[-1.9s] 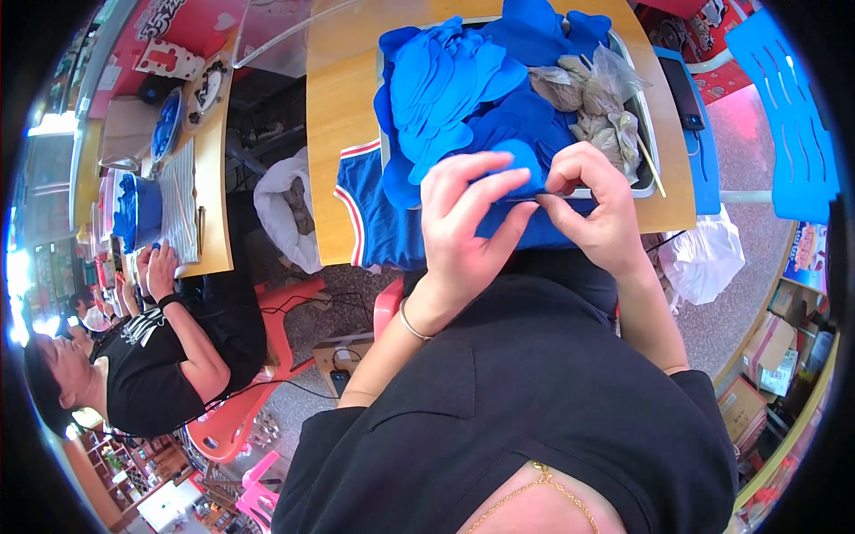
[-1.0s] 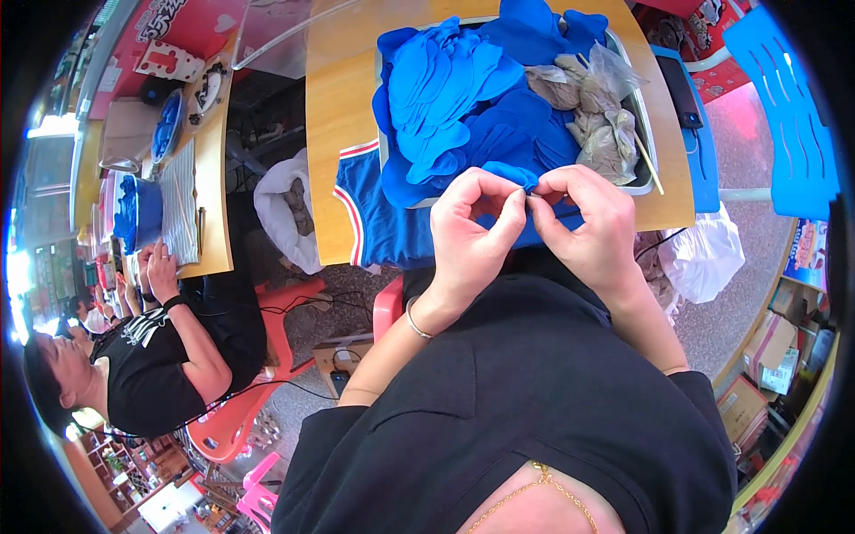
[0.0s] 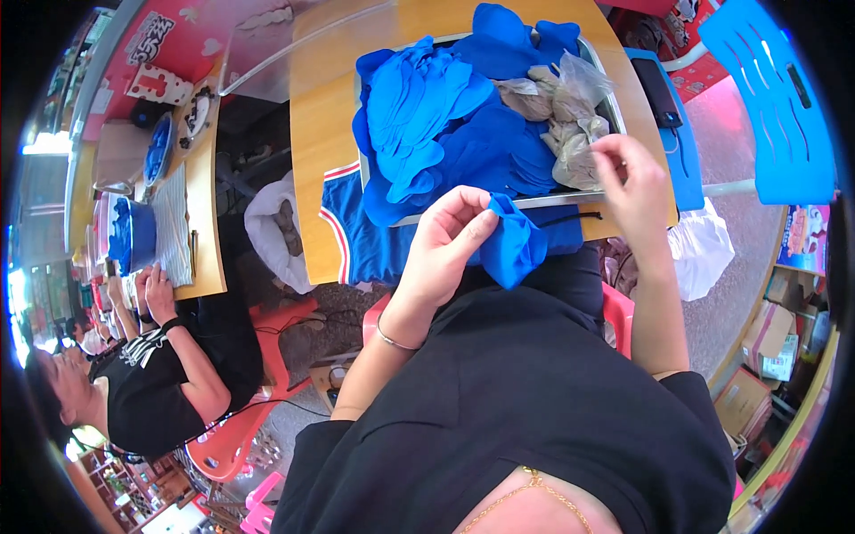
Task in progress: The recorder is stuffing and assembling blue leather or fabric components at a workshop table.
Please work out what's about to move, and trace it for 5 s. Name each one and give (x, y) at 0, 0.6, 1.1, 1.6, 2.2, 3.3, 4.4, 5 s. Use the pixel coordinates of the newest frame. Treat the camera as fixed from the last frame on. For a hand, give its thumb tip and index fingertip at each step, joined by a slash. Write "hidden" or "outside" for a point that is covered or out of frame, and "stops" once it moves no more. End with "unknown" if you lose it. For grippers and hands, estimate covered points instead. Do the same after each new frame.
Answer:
small blue fabric piece: (513, 242) (504, 209) (472, 212) (459, 207) (477, 197) (476, 226) (513, 247) (495, 248)
thin wooden stick: hidden hidden hidden (610, 112) (597, 157) (545, 214) (560, 227) (552, 229)
left hand: (497, 209)/(500, 201) (480, 207)/(480, 191) (440, 206)/(437, 192) (420, 195)/(423, 192) (443, 179)/(444, 181) (467, 182)/(470, 207) (471, 243)/(461, 195) (490, 244)/(475, 238)
right hand: (598, 160)/(600, 153) (628, 148)/(627, 130) (628, 142)/(628, 123) (638, 144)/(629, 111) (669, 176)/(656, 149) (592, 208)/(569, 191) (582, 223)/(567, 215) (569, 232)/(559, 225)

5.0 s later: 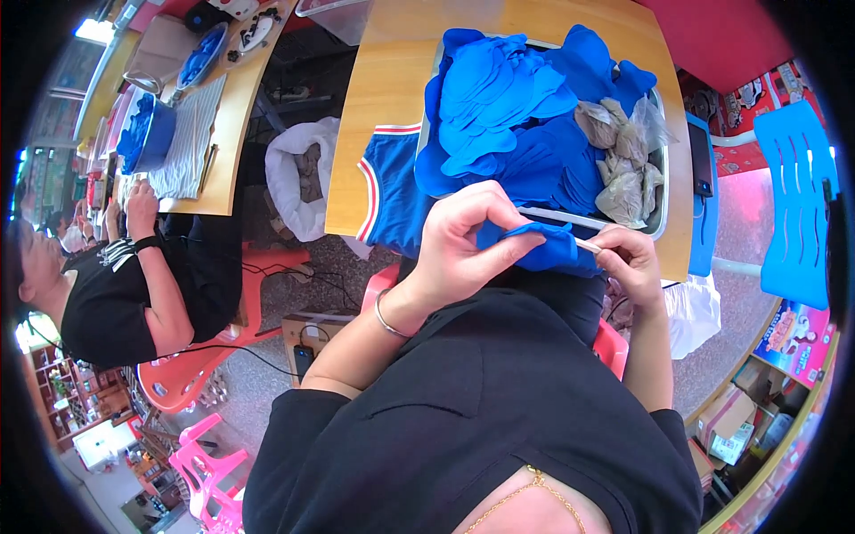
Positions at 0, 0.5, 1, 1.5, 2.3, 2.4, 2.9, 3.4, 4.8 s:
small blue fabric piece: (545, 246) (535, 231) (531, 218) (539, 204) (521, 227) (526, 226) (530, 223) (528, 214) (547, 239)
thin wooden stick: (585, 246) (578, 239) (574, 238) (578, 222) (564, 243) (565, 240) (567, 243) (565, 237) (576, 255)
left hand: (540, 240)/(530, 230) (550, 230)/(540, 219) (555, 228)/(547, 220) (534, 190)/(547, 205) (506, 190)/(526, 159) (520, 212)/(528, 179) (529, 215)/(531, 186) (527, 209)/(526, 168) (555, 242)/(565, 209)
right hand: (599, 254)/(591, 244) (596, 247)/(591, 236) (588, 247)/(581, 239) (594, 234)/(591, 225) (587, 253)/(575, 250) (585, 251)/(574, 248) (578, 252)/(568, 245) (575, 248)/(570, 238) (580, 254)/(572, 248)

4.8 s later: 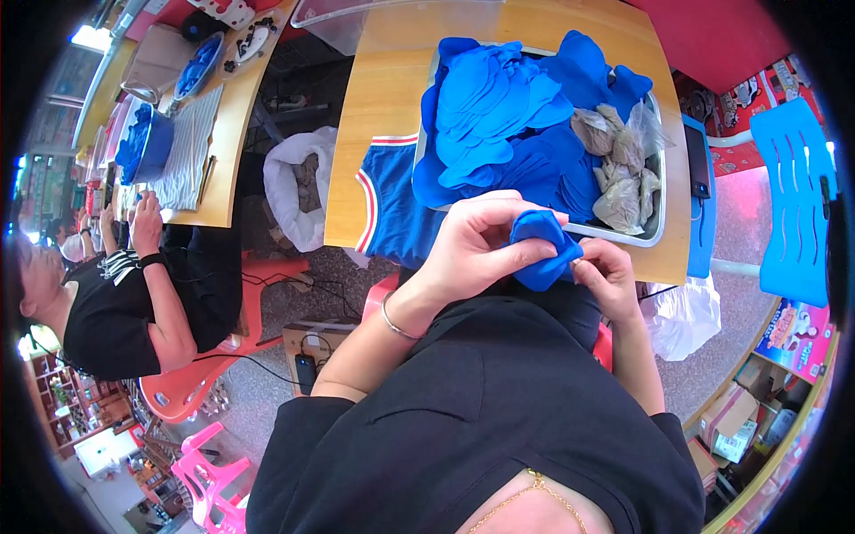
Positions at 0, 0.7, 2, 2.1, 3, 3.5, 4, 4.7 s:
small blue fabric piece: (545, 250) (542, 246) (515, 241) (511, 237) (545, 208) (567, 201) (559, 198) (557, 197)
thin wooden stick: (574, 263) (574, 258) (552, 253) (551, 254) (606, 183) (564, 183) (552, 174) (538, 183)
left hand: (553, 253)/(563, 220) (550, 245)/(561, 203) (502, 229)/(518, 205) (505, 226)/(520, 203) (525, 236)/(535, 215) (535, 234)/(531, 223) (527, 233)/(531, 226) (537, 241)/(538, 224)
right hand: (578, 262)/(570, 257) (576, 260)/(573, 253) (568, 267)/(564, 254) (575, 266)/(569, 255) (567, 242)/(569, 239) (555, 237)/(563, 238) (554, 233)/(564, 234) (555, 227)/(566, 229)

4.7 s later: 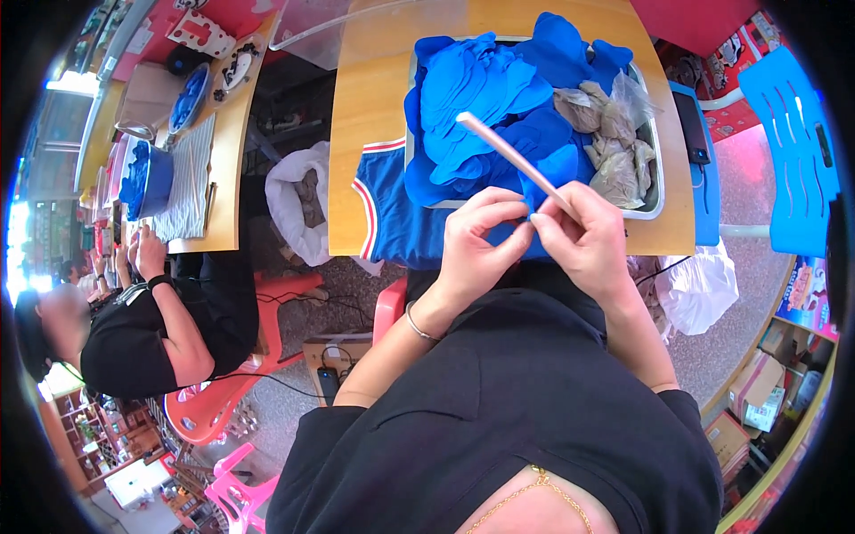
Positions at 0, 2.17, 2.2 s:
small blue fabric piece: (548, 180) (570, 194) (571, 197)
thin wooden stick: (526, 168) (585, 160) (586, 163)

